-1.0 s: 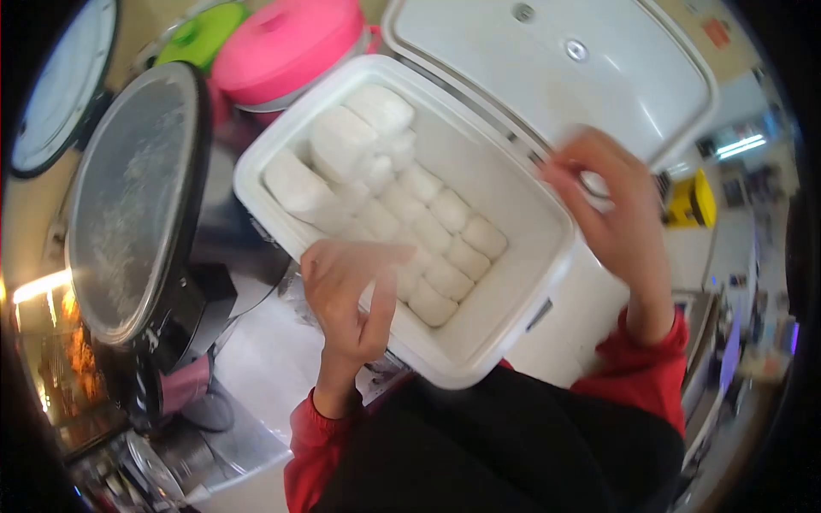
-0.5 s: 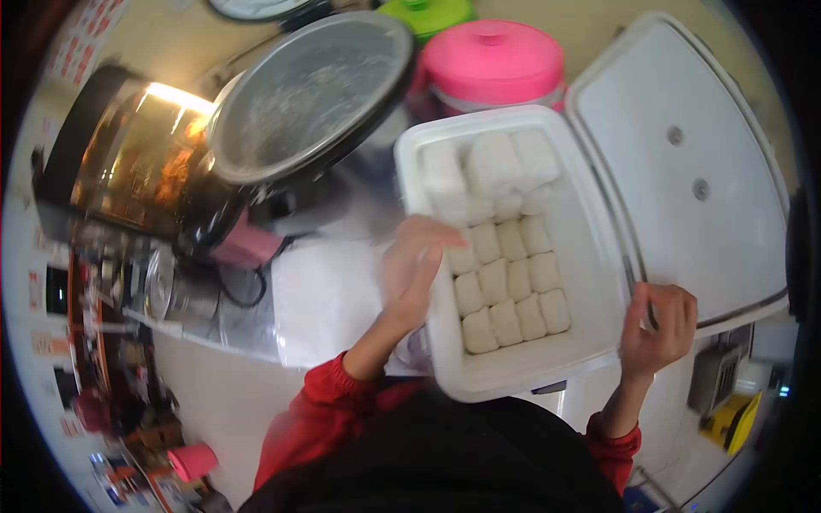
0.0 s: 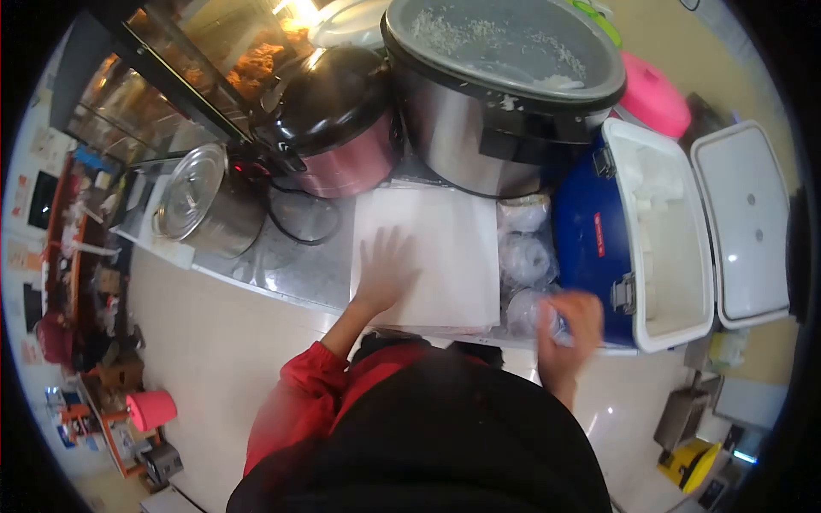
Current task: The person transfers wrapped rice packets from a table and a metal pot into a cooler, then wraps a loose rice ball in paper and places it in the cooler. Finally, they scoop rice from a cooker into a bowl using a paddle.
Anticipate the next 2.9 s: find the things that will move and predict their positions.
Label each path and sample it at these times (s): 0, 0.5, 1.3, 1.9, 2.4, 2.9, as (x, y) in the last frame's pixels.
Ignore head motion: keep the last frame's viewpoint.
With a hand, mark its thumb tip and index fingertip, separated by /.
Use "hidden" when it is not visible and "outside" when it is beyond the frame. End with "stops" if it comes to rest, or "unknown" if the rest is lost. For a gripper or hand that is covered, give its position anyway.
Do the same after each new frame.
white bowl lined with plastic: (529, 314) (540, 313) (379, 183) (390, 163) (387, 167) (393, 169)
white wrapping paper sheet: (426, 256) (415, 257) (425, 204) hidden hidden hidden
white rice paddle: (558, 83) (558, 83) (558, 83) (532, 115) (570, 117) (572, 90)
left hand: (417, 272)/(411, 235) (396, 270)/(393, 233) (326, 164)/(403, 159) (338, 133)/(375, 132) (343, 132)/(375, 134) (325, 136)/(352, 141)
right hand: (537, 310)/(551, 300) (533, 308)/(562, 300) (604, 106)/(604, 98) (542, 99)/(541, 91) (573, 101)/(578, 100) (538, 110)/(545, 108)

